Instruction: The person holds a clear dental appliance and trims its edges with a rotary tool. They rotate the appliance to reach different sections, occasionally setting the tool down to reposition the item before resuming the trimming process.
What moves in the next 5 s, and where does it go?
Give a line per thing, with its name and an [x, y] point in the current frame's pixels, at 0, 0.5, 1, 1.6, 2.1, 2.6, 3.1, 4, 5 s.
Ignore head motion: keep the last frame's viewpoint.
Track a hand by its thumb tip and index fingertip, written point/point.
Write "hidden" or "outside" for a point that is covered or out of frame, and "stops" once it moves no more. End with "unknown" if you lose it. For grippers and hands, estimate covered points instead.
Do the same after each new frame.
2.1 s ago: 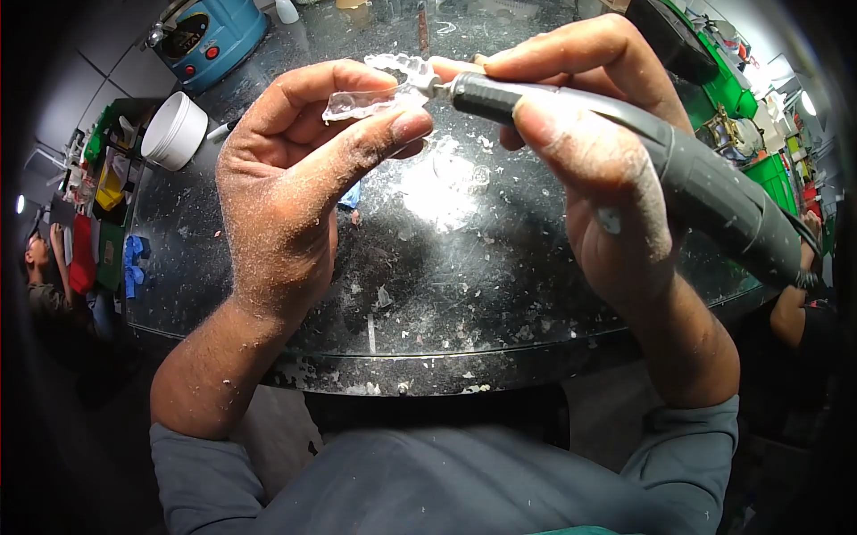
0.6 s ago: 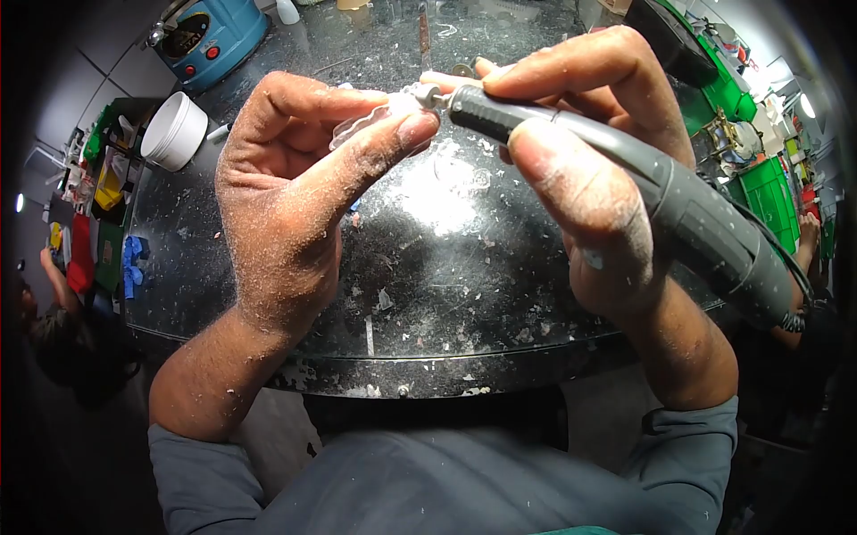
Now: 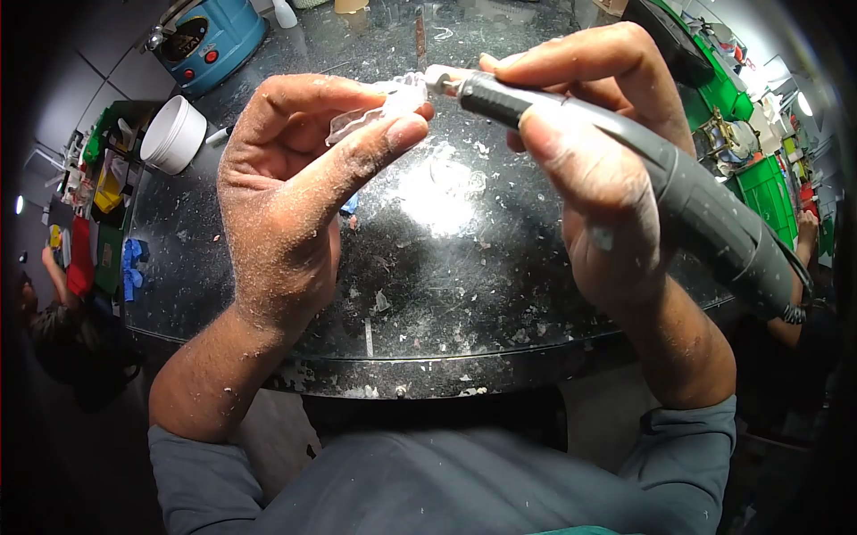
clear dental appliance: [386, 103] [400, 97] [403, 96] [404, 97] [401, 111] [399, 108] [400, 116] [410, 106] [395, 101]
gray rotary tool: [649, 171] [644, 175] [645, 170] [671, 149] [614, 131] [582, 200] [584, 201] [628, 150] [617, 175]
left hand: [387, 141]/[371, 95] [384, 141]/[375, 78] [386, 140]/[376, 77] [383, 135]/[380, 77] [329, 117]/[383, 81] [381, 118]/[403, 37] [353, 110]/[406, 45] [381, 134]/[339, 43] [362, 134]/[329, 53]
right hand: [543, 134]/[516, 66] [546, 136]/[514, 68] [546, 149]/[513, 63] [563, 66]/[529, 27] [508, 88]/[477, 52] [494, 118]/[476, 62] [480, 134]/[468, 68] [513, 168]/[498, 62] [483, 180]/[491, 69]

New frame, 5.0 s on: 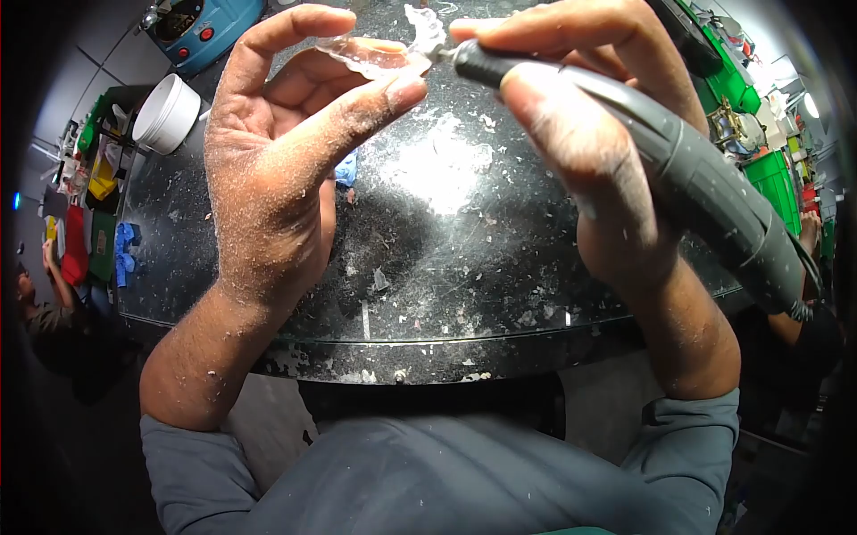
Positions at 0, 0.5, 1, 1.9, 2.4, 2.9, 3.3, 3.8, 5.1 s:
clear dental appliance: [399, 62] [394, 57] [395, 51] [412, 63] [384, 49] [382, 61] [386, 64] stops
gray rotary tool: [649, 140] [665, 137] [668, 143] [627, 169] [666, 125] [643, 128] [649, 122] [645, 130] [663, 142]
left hand: [362, 95]/[329, 13] [359, 84]/[336, 11] [372, 85]/[355, 5] [414, 91]/[399, 17] [371, 104]/outside [364, 89]/[340, 15] [371, 92]/[342, 14] [384, 99]/[351, 18] [365, 73]/[367, 19]
right hand: [502, 139]/[510, 22] [507, 139]/[528, 29] [508, 139]/[541, 32] [495, 122]/[502, 34] [503, 125]/[506, 37] [511, 130]/[511, 45] [517, 119]/[512, 39] [518, 112]/[504, 34] [543, 84]/[516, 29]

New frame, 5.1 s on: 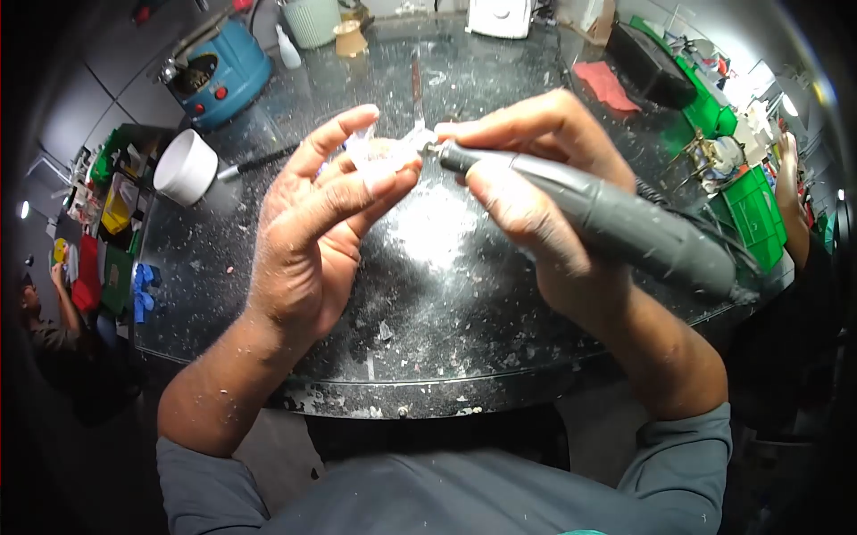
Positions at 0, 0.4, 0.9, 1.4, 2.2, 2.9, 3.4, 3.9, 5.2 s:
clear dental appliance: [387, 158] [387, 155] [384, 153] [377, 146] [368, 137] [402, 180] [407, 185] [406, 185] [392, 177]
gray rotary tool: [592, 214] [592, 209] [613, 225] [604, 216] [592, 204] [575, 237] [570, 232] [566, 235] [530, 260]
left hand: [369, 175]/[367, 113] [370, 181]/[379, 115] [378, 184]/[370, 105] [325, 150]/[367, 120] [352, 142]/[353, 143] [376, 153]/[391, 128] [397, 180]/[408, 145] [401, 185]/[407, 147] [398, 191]/[407, 159]
right hand: [496, 183]/[477, 137] [506, 203]/[481, 152] [482, 188]/[471, 144] [507, 220]/[478, 195] [478, 168]/[470, 131] [468, 213]/[462, 134] [471, 195]/[466, 133] [471, 193]/[472, 143] [423, 228]/[423, 172]

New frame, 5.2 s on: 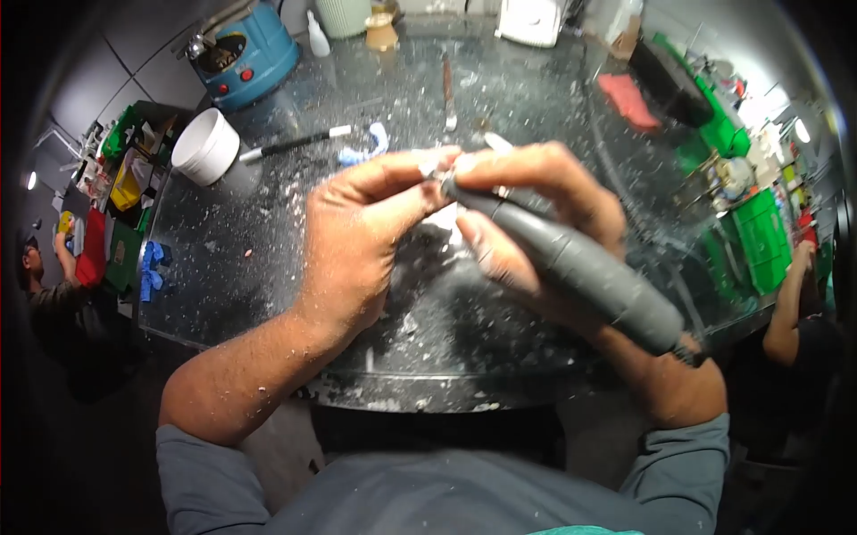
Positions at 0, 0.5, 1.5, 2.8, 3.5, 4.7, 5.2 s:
clear dental appliance: [435, 171] [436, 181] [442, 177] [442, 176] [432, 160] [466, 180] [477, 171]
gray rotary tool: [569, 261] [555, 272] [555, 269] [568, 273] [577, 227] [590, 227] [600, 216]
left hand: [441, 186]/[450, 156] [434, 181]/[445, 149] [432, 185]/[445, 154] [436, 185]/[443, 158] [433, 172]/[432, 134] [435, 168]/[463, 158] [425, 166]/[459, 151]
right hand: [469, 224]/[475, 169] [463, 237]/[468, 175] [468, 235]/[479, 178] [471, 230]/[478, 175] [475, 186]/[485, 135] [505, 177]/[500, 134] [531, 173]/[526, 101]

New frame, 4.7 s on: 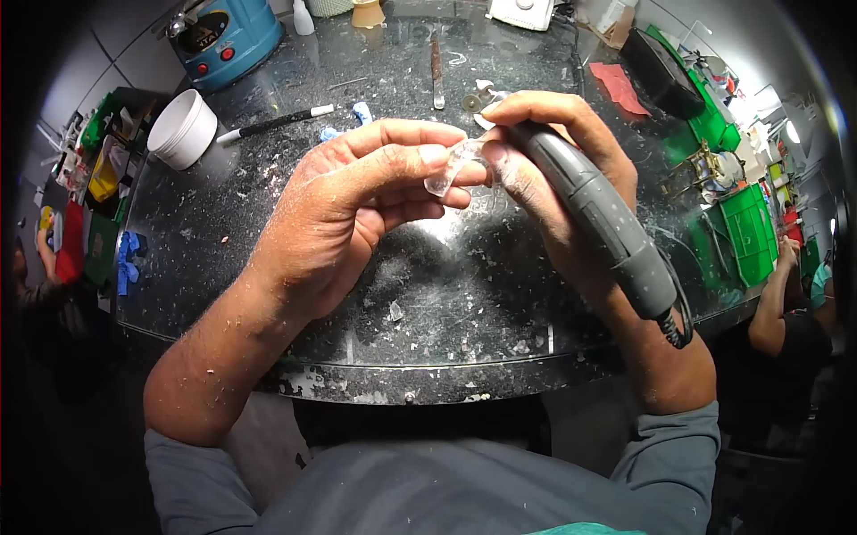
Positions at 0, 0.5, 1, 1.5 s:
clear dental appliance: [461, 158] [473, 149] [450, 149] [451, 142]
gray rotary tool: [592, 211] [608, 200] [602, 229] [597, 235]
left hand: [429, 144]/[457, 136] [419, 141]/[452, 129] [414, 144]/[445, 122] [410, 141]/[446, 122]
right hand: [503, 157]/[500, 111] [534, 151]/[530, 77] [506, 188]/[520, 123] [494, 200]/[510, 138]

